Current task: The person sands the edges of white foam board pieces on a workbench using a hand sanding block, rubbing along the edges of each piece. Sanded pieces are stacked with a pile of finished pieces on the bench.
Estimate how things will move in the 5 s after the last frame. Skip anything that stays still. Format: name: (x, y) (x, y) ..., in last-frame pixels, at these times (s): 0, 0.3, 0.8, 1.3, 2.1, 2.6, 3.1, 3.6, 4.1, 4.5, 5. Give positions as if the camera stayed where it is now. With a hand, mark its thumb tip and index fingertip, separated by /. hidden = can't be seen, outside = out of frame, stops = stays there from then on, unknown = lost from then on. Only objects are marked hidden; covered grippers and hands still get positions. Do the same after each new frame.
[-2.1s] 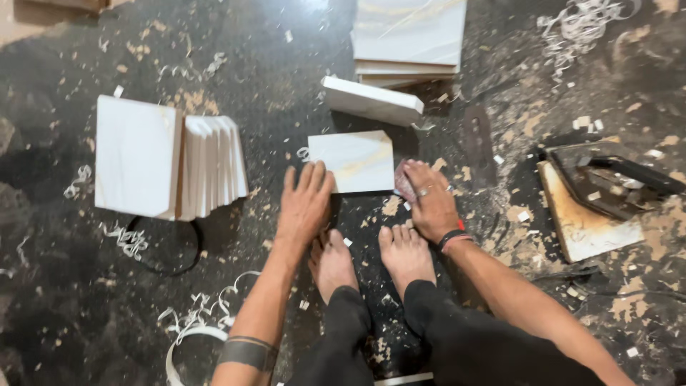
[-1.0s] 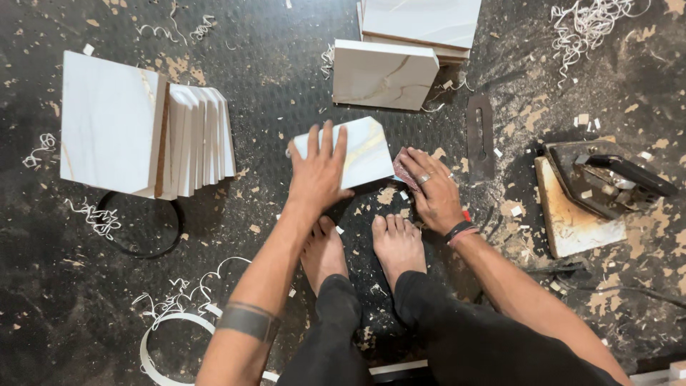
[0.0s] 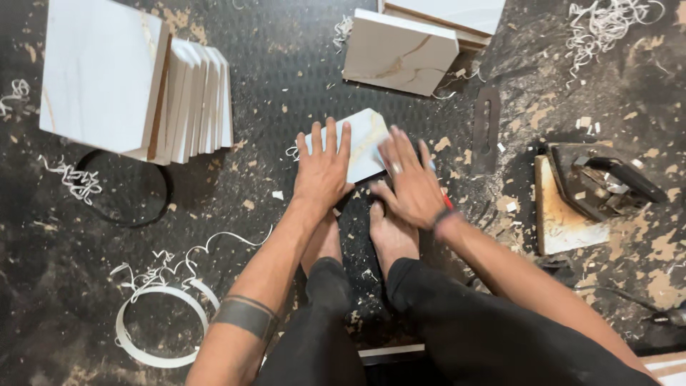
red sanding block: (386, 152) (372, 118) (370, 117) (369, 114) (383, 131) (387, 135) (386, 135) (373, 118) (384, 156) (358, 99) (359, 101)
left hand: (350, 187)/(345, 123) (349, 188)/(347, 125) (348, 188)/(344, 125) (341, 177)/(348, 124) (340, 157)/(366, 118) (341, 151)/(365, 118) (343, 147)/(366, 118) (341, 152)/(365, 125) (359, 190)/(344, 117) (352, 196)/(348, 124) (352, 201)/(352, 130)
right hand: (372, 185)/(388, 134) (360, 160)/(380, 108) (359, 159)/(378, 108) (360, 151)/(377, 100) (383, 156)/(391, 113) (383, 160)/(392, 116) (380, 155)/(386, 114) (377, 152)/(384, 112) (388, 180)/(391, 141) (365, 137)/(365, 95) (364, 134)/(369, 89)

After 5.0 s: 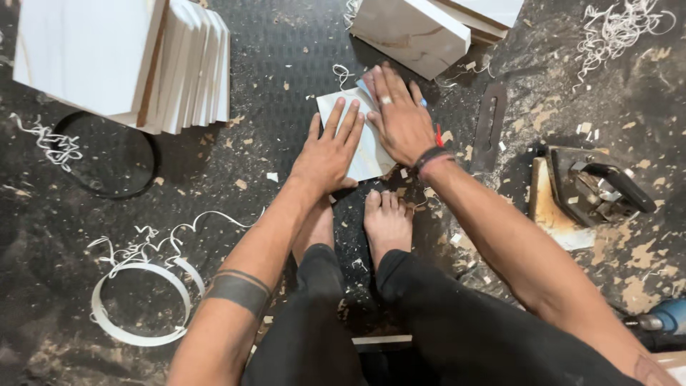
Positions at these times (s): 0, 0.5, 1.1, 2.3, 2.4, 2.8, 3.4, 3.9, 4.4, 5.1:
red sanding block: (369, 85) (371, 89) (386, 95) (380, 119) (383, 146) (384, 141) (378, 106) (438, 128) stops
white marbled board piece: (357, 134) (357, 134) (347, 109) (340, 129) (343, 129) (344, 129) (341, 130) (339, 113) outside (78, 21)
left hand: (351, 189)/(359, 115) (352, 189)/(358, 116) (333, 126)/(374, 93) (333, 153)/(355, 106) (333, 153)/(357, 105) (333, 156)/(359, 106) (336, 168)/(360, 106) (338, 158)/(343, 88) (153, 60)/outside (391, 30)/outside
right hand: (371, 121)/(381, 73) (369, 126)/(379, 80) (382, 117)/(387, 74) (362, 154)/(384, 101) (365, 165)/(384, 115) (368, 160)/(388, 109) (367, 148)/(386, 99) (446, 128)/(452, 116) (445, 132)/(445, 122) (449, 133)/(449, 120)

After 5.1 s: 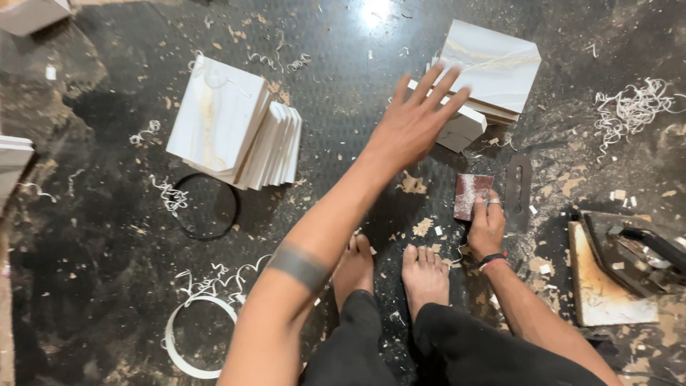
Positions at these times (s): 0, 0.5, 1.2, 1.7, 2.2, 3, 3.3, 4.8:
red sanding block: (472, 196) (472, 197) (472, 186) (430, 209) (429, 210) (429, 195) (424, 169) (431, 178)
white marbled board piece: (454, 124) (405, 170) (401, 165) (395, 186) stops
left hand: (422, 118)/(462, 85) (383, 194)/(388, 187) (396, 207)/(405, 161) (390, 218)/(392, 175) (390, 219)/(397, 176) (390, 215)/(398, 177) (391, 213)/(401, 178) (392, 213)/(406, 185)
right hand: (480, 198)/(481, 187) (479, 196)/(487, 185) (481, 186)/(483, 174) (427, 233)/(438, 196) (412, 232)/(434, 187) (415, 218)/(434, 176) (414, 209)/(431, 166) (427, 201)/(431, 162)

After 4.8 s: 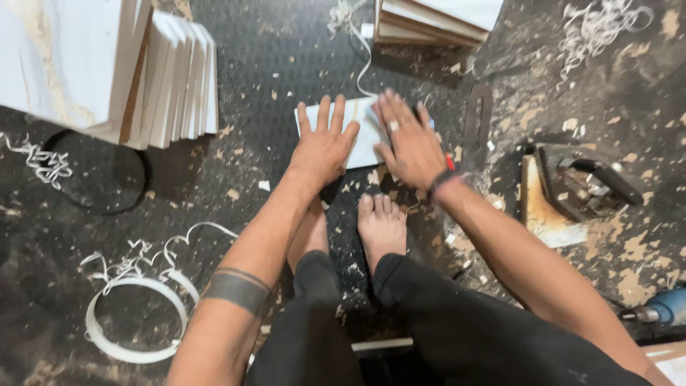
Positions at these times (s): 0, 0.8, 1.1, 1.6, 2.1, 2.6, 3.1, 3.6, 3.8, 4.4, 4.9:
red sanding block: (381, 115) (391, 125) (376, 115) (386, 122) (381, 112) (395, 114) (387, 142) (369, 113) (386, 145) (383, 132) (385, 140)
white marbled board piece: (341, 134) (347, 138) (343, 140) (344, 135) (343, 132) (332, 110) (344, 120) (343, 121) (348, 125) stops
left hand: (338, 159)/(353, 125) (341, 153)/(352, 131) (335, 156)/(347, 129) (332, 165)/(347, 122) (331, 166)/(345, 125) (345, 155)/(333, 94) (340, 169)/(350, 105) (344, 169)/(337, 102) (344, 171)/(341, 105) (344, 171)/(344, 105) (345, 174)/(346, 107)
right hand: (377, 143)/(380, 96) (398, 134)/(380, 103) (389, 139)/(374, 108) (390, 130)/(380, 97) (394, 137)/(378, 102) (399, 123)/(392, 103) (388, 167)/(386, 131) (357, 138)/(364, 89) (372, 173)/(384, 123) (366, 157)/(377, 106) (367, 170)/(383, 117)

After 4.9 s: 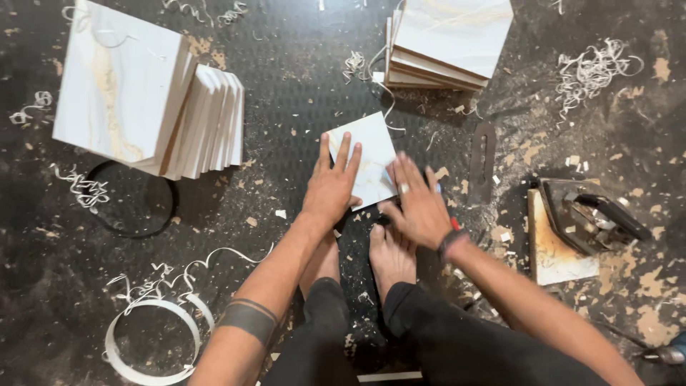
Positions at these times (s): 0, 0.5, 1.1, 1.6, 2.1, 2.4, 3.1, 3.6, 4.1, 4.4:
red sanding block: (394, 175) (396, 181) (398, 150) (388, 182) (390, 179) (386, 173) (385, 155) (383, 175) (375, 175) (367, 150)
white marbled board piece: (361, 162) (362, 161) (355, 164) (349, 173) (348, 171) (347, 169) (348, 172) (343, 155) (342, 161) (341, 161)
left hand: (356, 206)/(358, 145) (357, 204)/(359, 143) (335, 167)/(345, 122) (361, 213)/(351, 143) (356, 208)/(355, 142) (356, 209)/(352, 141) (353, 191)/(360, 143) (353, 206)/(348, 142) (350, 214)/(349, 146) (351, 214)/(352, 147)
right hand: (377, 203)/(393, 154) (379, 206)/(394, 158) (400, 166)/(401, 136) (378, 207)/(392, 163) (374, 205)/(388, 158) (372, 205)/(389, 154) (372, 187)/(388, 140) (381, 200)/(384, 160) (364, 208)/(373, 159) (355, 185)/(368, 137)

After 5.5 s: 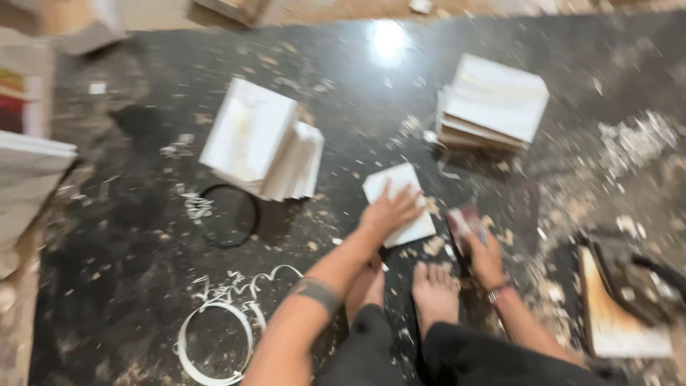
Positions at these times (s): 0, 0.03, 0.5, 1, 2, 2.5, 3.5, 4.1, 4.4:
red sanding block: (464, 227) (464, 227) (463, 230) (459, 229) (464, 234) (460, 235) (432, 193) (436, 198) (436, 190)
white marbled board piece: (399, 205) (399, 204) (386, 207) (257, 119) (245, 136) stops
white marbled board piece: (496, 99) (496, 99) (496, 99) (496, 99) (494, 101) (423, 186) (404, 202) stops
left hand: (401, 216)/(429, 203) (402, 214)/(431, 202) (384, 228)/(413, 187) (292, 133)/(233, 93) (475, 126)/(483, 114) (398, 225)/(399, 217) (413, 241)/(413, 186) stops
right hand: (466, 229)/(460, 224) (465, 230)/(461, 226) (463, 233)/(460, 225) (461, 234)/(463, 221) (465, 242)/(466, 230) (463, 241)/(463, 227) (420, 220)/(438, 182) (419, 219)/(439, 179) (418, 212)/(436, 173)

